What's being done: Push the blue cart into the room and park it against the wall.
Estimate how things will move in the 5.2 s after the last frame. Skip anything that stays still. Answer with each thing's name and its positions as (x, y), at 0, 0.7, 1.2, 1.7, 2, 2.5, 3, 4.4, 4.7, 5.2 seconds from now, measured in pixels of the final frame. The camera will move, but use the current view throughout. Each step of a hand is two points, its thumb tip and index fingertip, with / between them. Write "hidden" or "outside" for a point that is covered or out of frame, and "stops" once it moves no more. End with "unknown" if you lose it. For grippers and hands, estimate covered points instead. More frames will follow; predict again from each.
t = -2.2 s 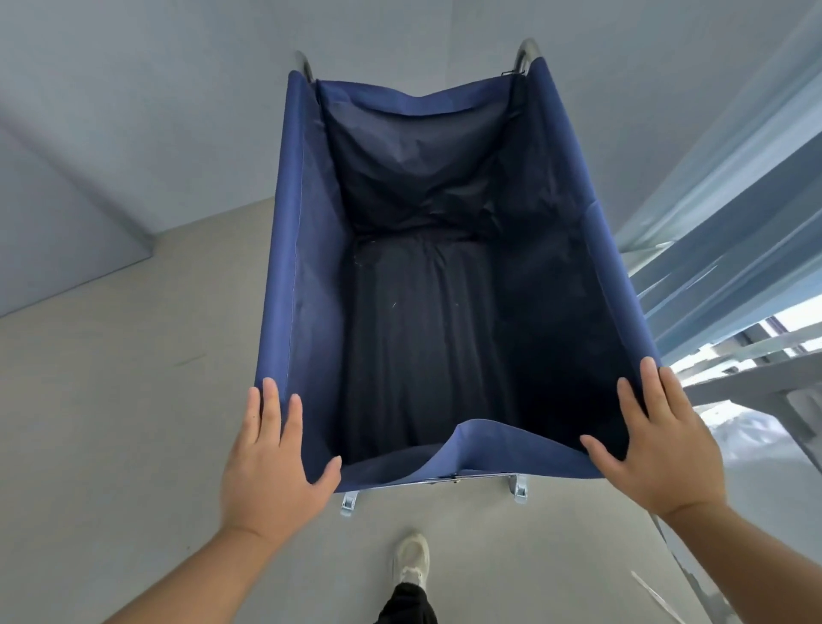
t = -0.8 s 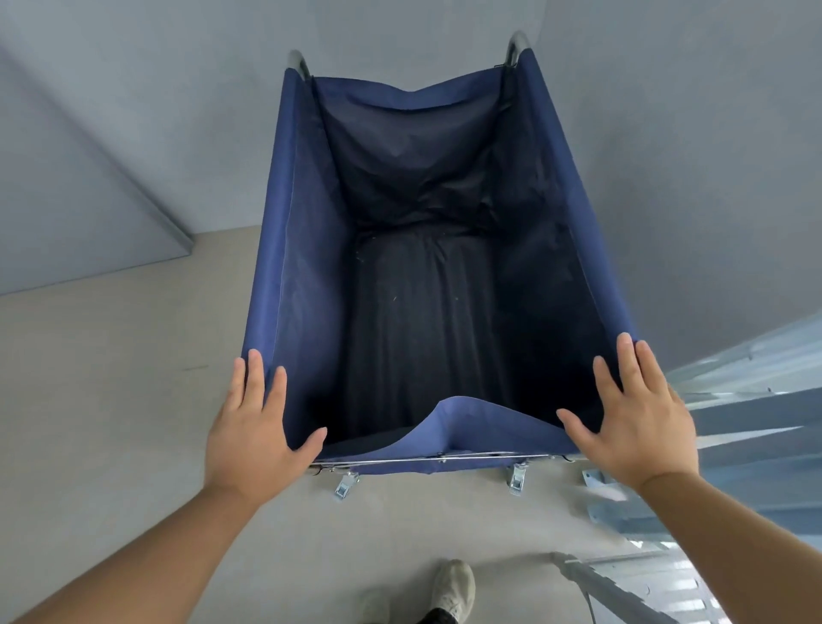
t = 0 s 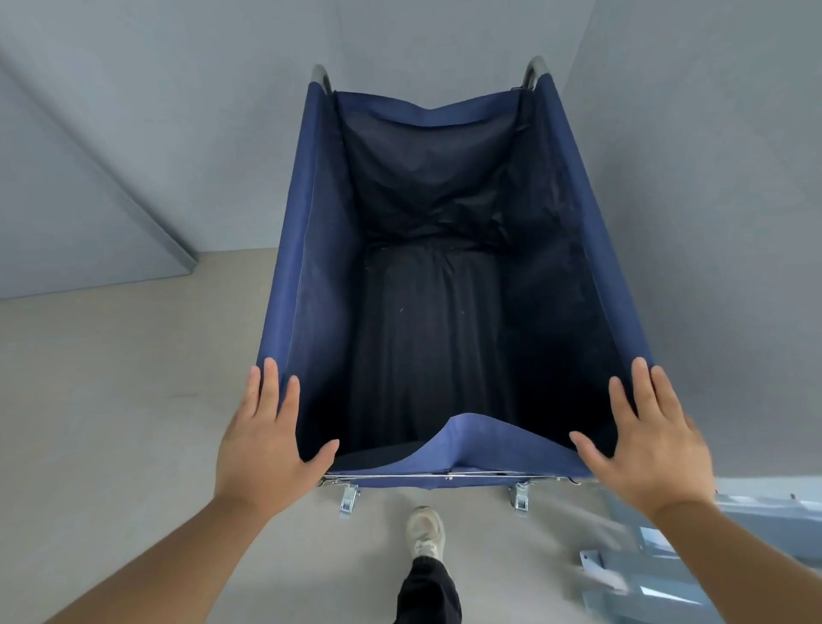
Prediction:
blue fabric cart: (441, 293) (458, 221) (464, 196) (456, 202) (480, 182) (525, 161) (544, 160) (539, 169) (536, 174) (555, 166)
left hand: (331, 438)/(291, 388) (369, 353)/(329, 331) (383, 341)/(342, 309) (462, 320)/(422, 295) (638, 257)/(606, 204) (657, 241)/(645, 193) (675, 251)/(669, 197) (687, 252)/(670, 209) (683, 259)/(671, 216) (708, 239)/(683, 195)
right hand: (580, 431)/(620, 391) (598, 338)/(635, 333) (606, 308)/(641, 294) (615, 330)/(652, 302) (615, 313)/(673, 290) (616, 304)/(672, 295) (628, 312)/(692, 302) (629, 318)/(688, 309) (618, 324)/(672, 319) (648, 313)/(702, 296)

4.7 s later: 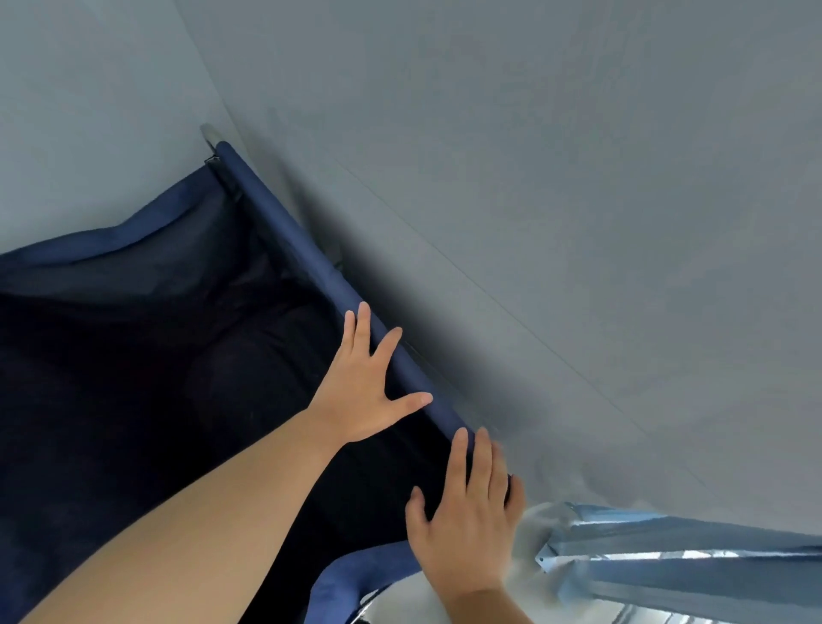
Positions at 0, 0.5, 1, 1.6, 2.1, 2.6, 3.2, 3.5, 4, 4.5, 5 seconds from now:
blue fabric cart: (218, 399) (231, 385) (230, 372) (224, 370) (269, 387) (215, 419) (220, 494) (200, 510) (209, 501) (215, 489) (227, 473)
left hand: (429, 392)/(395, 322) (435, 356)/(391, 296) (431, 342)/(388, 286) (422, 341)/(382, 284) (372, 467)/(301, 413) outside outside outside outside outside outside
right hand: (420, 493)/(461, 437) (438, 461)/(470, 399) (433, 442)/(466, 381) (423, 436)/(458, 379) (482, 424)/(478, 368) (446, 415)/(443, 354) (446, 459)/(444, 393) (435, 463)/(436, 395) (434, 465)/(438, 397) (439, 460)/(441, 395) (447, 464)/(450, 395)

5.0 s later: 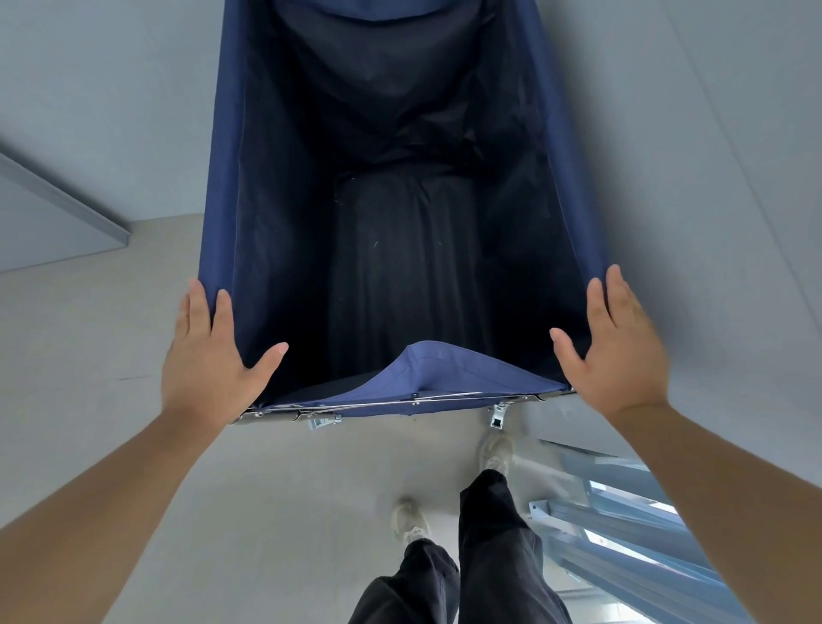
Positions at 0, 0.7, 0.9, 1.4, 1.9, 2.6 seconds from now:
blue fabric cart: (405, 212) (404, 193) (368, 192) (383, 254) (375, 269) (385, 252)
left hand: (277, 342)/(215, 295) (315, 353)/(270, 294) (285, 345)/(242, 284) (290, 350)/(251, 281) (282, 368)/(242, 301) (284, 358)/(240, 294)
right hand: (562, 331)/(598, 287) (571, 311)/(619, 264) (535, 295)/(595, 240) (538, 312)/(611, 261) (520, 331)/(597, 283) (526, 318)/(597, 273)

